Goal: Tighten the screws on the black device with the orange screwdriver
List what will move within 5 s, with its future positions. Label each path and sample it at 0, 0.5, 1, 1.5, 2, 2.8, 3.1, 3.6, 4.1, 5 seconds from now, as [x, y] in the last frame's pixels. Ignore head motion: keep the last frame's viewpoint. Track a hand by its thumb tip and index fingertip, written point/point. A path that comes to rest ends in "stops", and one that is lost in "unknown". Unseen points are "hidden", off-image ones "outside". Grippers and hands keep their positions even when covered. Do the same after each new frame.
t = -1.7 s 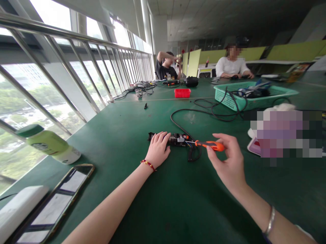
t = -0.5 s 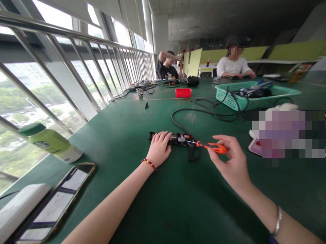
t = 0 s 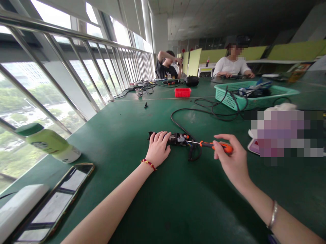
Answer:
orange and black screwdriver: [212, 145] [212, 144] [212, 146] [211, 145] [210, 142] [210, 143] [210, 143] [208, 150] [198, 159] [196, 160]
black corded device: [171, 139] [171, 139] [171, 139] [171, 139] [171, 139] [171, 139] [171, 139] [169, 140] [162, 142] [109, 140]
left hand: [168, 145]/[172, 134] [169, 144]/[169, 135] [169, 144]/[169, 135] [169, 144]/[169, 135] [169, 144]/[170, 135] [169, 144]/[169, 135] [169, 144]/[170, 135] [171, 143]/[169, 137] [165, 144]/[161, 137] [112, 139]/[112, 134]
right hand: [213, 143]/[215, 138] [219, 140]/[212, 142] [214, 143]/[215, 139] [213, 144]/[216, 138] [213, 147]/[217, 137] [212, 147]/[215, 138] [212, 147]/[215, 138] [209, 149]/[209, 145] [195, 165]/[189, 158] [191, 165]/[186, 162]

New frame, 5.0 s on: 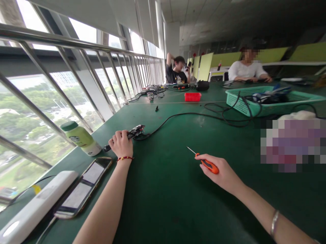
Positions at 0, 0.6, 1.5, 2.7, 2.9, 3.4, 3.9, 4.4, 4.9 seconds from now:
orange and black screwdriver: [204, 161] [208, 155] [211, 151] [206, 154] [204, 157] [204, 150] [209, 149] [212, 150] [214, 152]
black corded device: [126, 138] [149, 136] [184, 139] stops
left hand: [128, 137]/[128, 133] [150, 138]/[150, 133] [139, 134]/[145, 132] [186, 154]/[188, 154] [183, 151]/[185, 152] [179, 144]/[181, 144] [186, 141]/[189, 140] [183, 144]/[188, 142] [177, 162]/[178, 162]
right hand: [200, 166]/[195, 163] [203, 159]/[199, 153] [207, 158]/[206, 148] [205, 161]/[200, 156] [202, 164]/[197, 159] [202, 160]/[197, 150] [206, 159]/[203, 145] [207, 159]/[204, 145] [208, 156]/[205, 147]

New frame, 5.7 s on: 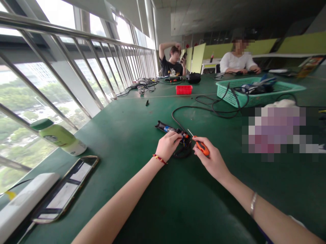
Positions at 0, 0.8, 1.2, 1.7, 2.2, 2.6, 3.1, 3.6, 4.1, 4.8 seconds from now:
orange and black screwdriver: [200, 144] [205, 142] [206, 142] [206, 144] [204, 146] [203, 149] [202, 148] [202, 142] [202, 143] [201, 145]
left hand: [179, 139]/[182, 139] [180, 139]/[183, 140] [179, 139]/[183, 139] [179, 138]/[182, 139] [180, 138]/[182, 139] [174, 139]/[176, 128] stops
right hand: [194, 148]/[192, 141] [201, 146]/[205, 141] [202, 148]/[205, 141] [202, 150]/[206, 142] [201, 149]/[204, 143] [202, 150]/[203, 150] [200, 149]/[201, 149] [203, 147]/[205, 138] [205, 148]/[209, 138] [203, 149]/[206, 140]

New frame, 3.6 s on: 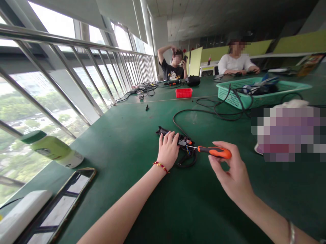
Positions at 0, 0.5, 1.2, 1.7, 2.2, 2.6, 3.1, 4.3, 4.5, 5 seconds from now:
orange and black screwdriver: [210, 150] [210, 152] [209, 154] [211, 157] [211, 157] [210, 156] [210, 153] [214, 152] [213, 148] [211, 147]
right hand: [211, 157]/[212, 146] [213, 158]/[218, 146] [212, 159]/[214, 148] [211, 159]/[211, 152] [210, 159]/[211, 150] [209, 160]/[211, 148] [210, 159]/[214, 147] [217, 150]/[215, 139] [214, 153]/[222, 136] [214, 155]/[219, 139]

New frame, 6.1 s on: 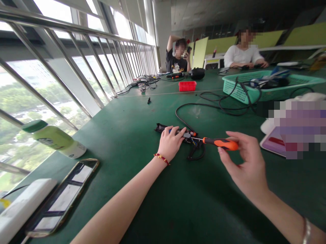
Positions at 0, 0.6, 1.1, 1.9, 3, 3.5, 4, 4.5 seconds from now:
orange and black screwdriver: [217, 142] [217, 149] [215, 145] [217, 142] [217, 143] [217, 147] stops
left hand: [182, 137]/[185, 129] [183, 138]/[185, 129] [182, 138]/[185, 129] [182, 138]/[185, 129] [182, 137]/[185, 129] [182, 137]/[185, 130] [183, 138]/[184, 128] [175, 138]/[179, 128]
right hand: [219, 150]/[225, 135] [216, 151]/[218, 142] [217, 152]/[221, 140] [218, 149]/[224, 135] [219, 150]/[225, 136] [217, 151]/[220, 140] [215, 152]/[218, 141] [217, 151]/[222, 137]

